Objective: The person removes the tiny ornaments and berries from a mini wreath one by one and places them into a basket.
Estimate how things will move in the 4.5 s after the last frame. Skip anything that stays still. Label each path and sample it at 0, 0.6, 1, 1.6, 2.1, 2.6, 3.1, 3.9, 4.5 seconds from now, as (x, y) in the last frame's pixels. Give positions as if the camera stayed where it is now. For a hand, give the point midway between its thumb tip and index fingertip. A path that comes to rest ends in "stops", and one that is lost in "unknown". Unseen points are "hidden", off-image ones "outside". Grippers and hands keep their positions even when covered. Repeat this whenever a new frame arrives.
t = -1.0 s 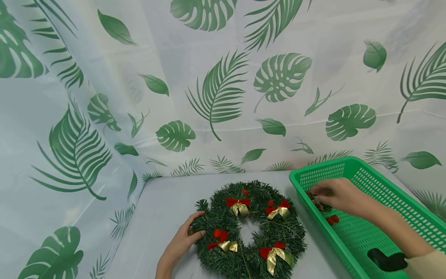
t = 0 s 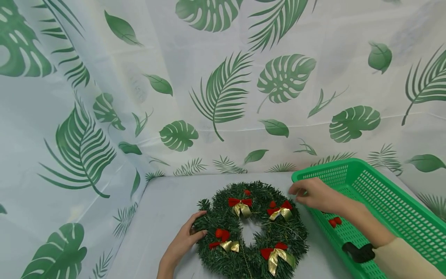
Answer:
small red berry: (272, 205) (272, 205) (272, 205) (272, 205) (272, 201) (273, 202) (273, 201) (284, 194) (297, 191)
right hand: (298, 198) (286, 199) (281, 200) (278, 200) (275, 204) (276, 205) (277, 202) (289, 195) (302, 193)

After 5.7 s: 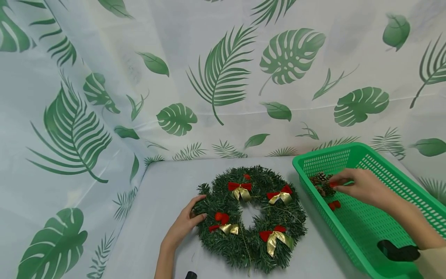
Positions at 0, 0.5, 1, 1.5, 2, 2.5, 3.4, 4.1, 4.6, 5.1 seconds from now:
small red berry: (332, 185) (339, 188) (341, 194) (339, 200) stops
right hand: (338, 186) (346, 190) (347, 194) (346, 196) (345, 198) (345, 199) (347, 196) (340, 192) (329, 189) (318, 188)

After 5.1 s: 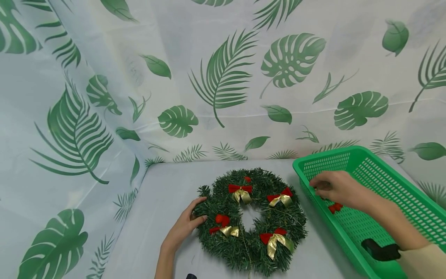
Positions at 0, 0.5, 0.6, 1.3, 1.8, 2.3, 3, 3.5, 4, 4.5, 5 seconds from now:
right hand: (318, 190) (306, 191) (302, 192) (280, 195) (265, 200) (250, 205) (237, 211) (232, 218) (226, 220) stops

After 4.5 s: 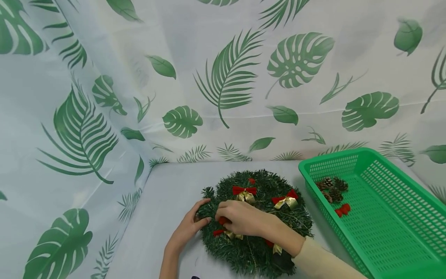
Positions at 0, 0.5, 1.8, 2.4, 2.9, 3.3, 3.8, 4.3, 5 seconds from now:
small red berry: (222, 220) (223, 219) (256, 204) (279, 197) (304, 192) (318, 189) (329, 193) (345, 195) (352, 202)
right hand: (229, 223) (229, 222) (261, 206) (286, 199) (310, 194) (323, 191) (334, 193) (349, 197) (356, 202)

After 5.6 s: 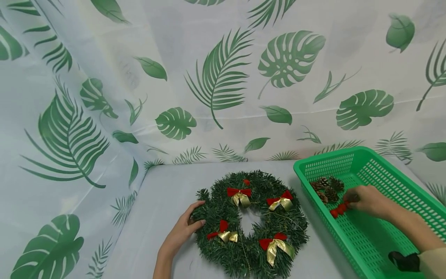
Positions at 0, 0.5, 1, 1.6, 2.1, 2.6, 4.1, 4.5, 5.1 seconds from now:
right hand: (352, 203) (354, 201) (344, 192) (320, 181) (305, 177) (287, 177) (252, 181) (251, 183) (257, 182)

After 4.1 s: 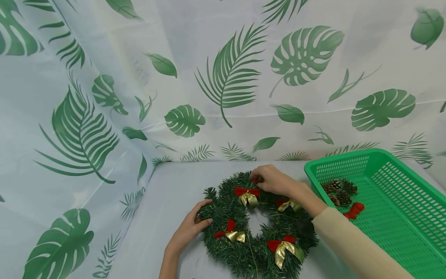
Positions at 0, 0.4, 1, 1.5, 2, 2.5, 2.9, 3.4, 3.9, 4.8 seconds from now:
small red berry: (255, 181) (255, 181) (260, 181) (267, 179) (281, 174) (296, 173) (312, 175) (328, 183) (340, 197) (351, 213)
right hand: (261, 182) (260, 183) (266, 183) (272, 182) (286, 177) (301, 176) (316, 178) (334, 185) (344, 199) (359, 218)

